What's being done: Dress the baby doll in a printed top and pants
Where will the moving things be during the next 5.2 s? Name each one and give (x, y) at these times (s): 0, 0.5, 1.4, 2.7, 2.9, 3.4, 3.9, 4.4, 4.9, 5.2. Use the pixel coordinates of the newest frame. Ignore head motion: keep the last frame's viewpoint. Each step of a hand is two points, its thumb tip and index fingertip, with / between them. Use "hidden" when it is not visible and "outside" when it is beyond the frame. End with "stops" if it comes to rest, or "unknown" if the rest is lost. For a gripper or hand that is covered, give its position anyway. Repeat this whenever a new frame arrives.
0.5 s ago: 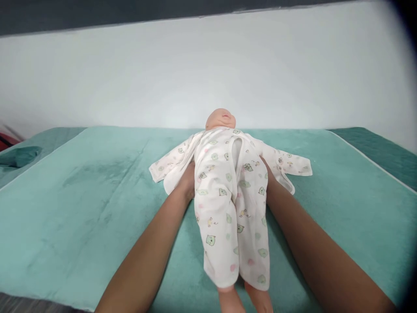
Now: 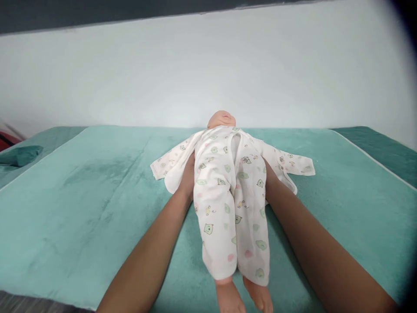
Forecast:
white printed baby pants: (231, 202) (232, 202) (224, 200) (226, 203) (227, 204) (228, 203) (229, 216) (228, 218) (234, 218) (239, 217)
left hand: (205, 154)/(209, 149) (211, 159)/(211, 152) (202, 155)/(204, 157) (212, 135)/(210, 139) (209, 133)/(207, 137) (199, 143)/(205, 138) (196, 268)/(197, 252) (186, 274)/(190, 269) outside/(243, 292) (236, 288)/(252, 277)

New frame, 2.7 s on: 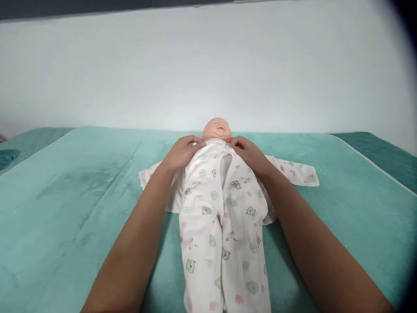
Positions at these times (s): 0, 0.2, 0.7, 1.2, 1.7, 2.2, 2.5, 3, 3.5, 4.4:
white printed baby pants: (223, 222) (223, 221) (225, 221) (226, 264) (224, 274) (235, 272) (243, 274) (232, 309) stops
white printed baby top: (277, 169) (277, 169) (277, 169) (277, 169) (277, 169) (277, 169) (277, 169) (277, 169) (277, 169) (273, 189)
left hand: (207, 143)/(206, 147) (205, 140)/(202, 144) (194, 152)/(201, 146) (185, 311)/(187, 290) outside outside outside outside (201, 211)/(205, 198) unknown
right hand: (228, 144)/(232, 150) (231, 143)/(235, 148) (233, 150)/(229, 144) outside outside outside/(262, 307) outside outside (254, 224)/(241, 215) (241, 224)/(231, 218)

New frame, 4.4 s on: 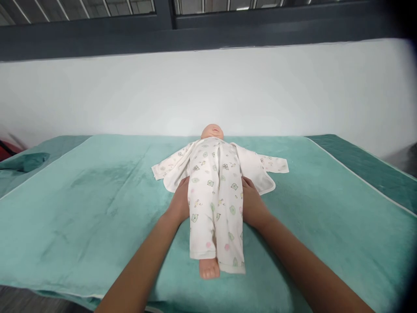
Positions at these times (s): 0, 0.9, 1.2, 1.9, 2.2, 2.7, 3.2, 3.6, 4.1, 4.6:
white printed baby top: (246, 166) (246, 166) (246, 168) (243, 170) (240, 164) (231, 168) (224, 173) (213, 167) (212, 174) (214, 175)
right hand: (229, 197)/(222, 194) (225, 200)/(218, 191) (239, 204)/(239, 213) (259, 181)/(267, 183) (244, 164)/(245, 164) (232, 197)/(232, 199) (222, 146)/(222, 152) (217, 153)/(213, 142) (217, 153)/(209, 152) (215, 145)/(221, 145)

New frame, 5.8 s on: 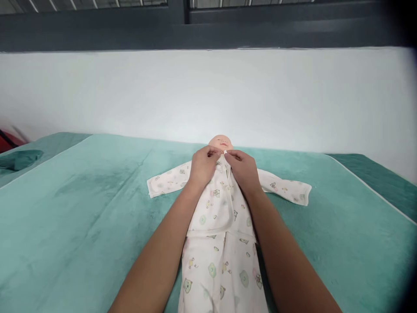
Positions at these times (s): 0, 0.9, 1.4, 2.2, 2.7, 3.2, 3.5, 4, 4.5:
left hand: (221, 152)/(222, 154) (222, 151)/(224, 156) (218, 157)/(223, 154) (221, 157)/(222, 159) (219, 156)/(221, 154) (219, 157)/(224, 155) (217, 157)/(223, 156) (214, 155)/(223, 155) (212, 161)/(221, 157)
right hand: (226, 154)/(224, 154) (220, 162)/(221, 159) (225, 161)/(224, 160) (227, 157)/(224, 164) (230, 154)/(224, 159) (231, 153)/(225, 160) (231, 154)/(224, 160) (233, 154)/(231, 162) (224, 174)/(230, 173)

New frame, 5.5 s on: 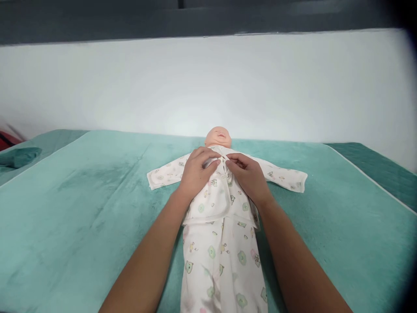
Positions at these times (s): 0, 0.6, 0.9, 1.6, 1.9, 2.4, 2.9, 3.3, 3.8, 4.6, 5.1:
left hand: (217, 161)/(222, 158) (219, 160)/(223, 161) (217, 162)/(226, 157) (218, 160)/(224, 161) (218, 161)/(222, 161) (220, 158)/(222, 156) (220, 160)/(219, 154) (217, 160)/(222, 157) (213, 160)/(220, 158) (224, 173)/(219, 179) (228, 172)/(222, 177)
right hand: (228, 162)/(224, 159) (224, 164)/(222, 160) (223, 166)/(222, 158) (223, 165)/(226, 161) (227, 162)/(225, 164) (225, 164)/(222, 166) (223, 166)/(224, 164) (225, 164)/(224, 161) (231, 162)/(224, 162) (221, 186)/(231, 188) (235, 188)/(239, 192)

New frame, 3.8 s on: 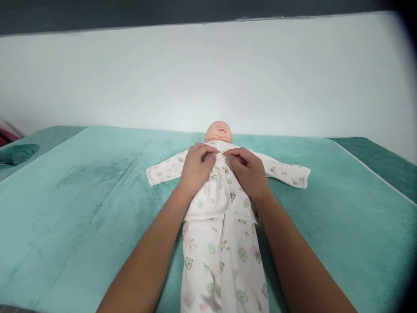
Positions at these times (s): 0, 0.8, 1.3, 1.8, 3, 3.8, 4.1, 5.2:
left hand: (213, 155)/(220, 153) (224, 169)/(219, 175) (228, 168)/(222, 173) (228, 171)/(225, 175) (229, 175)/(223, 171) (228, 172)/(225, 169) (226, 174)/(227, 173) (222, 171)/(223, 179)
right hand: (232, 157)/(224, 157) (221, 182)/(231, 184) (235, 183)/(240, 188) (229, 178)/(230, 184) (226, 180)/(230, 176) (230, 172)/(228, 174) (229, 173)/(229, 173) (234, 168)/(229, 153)

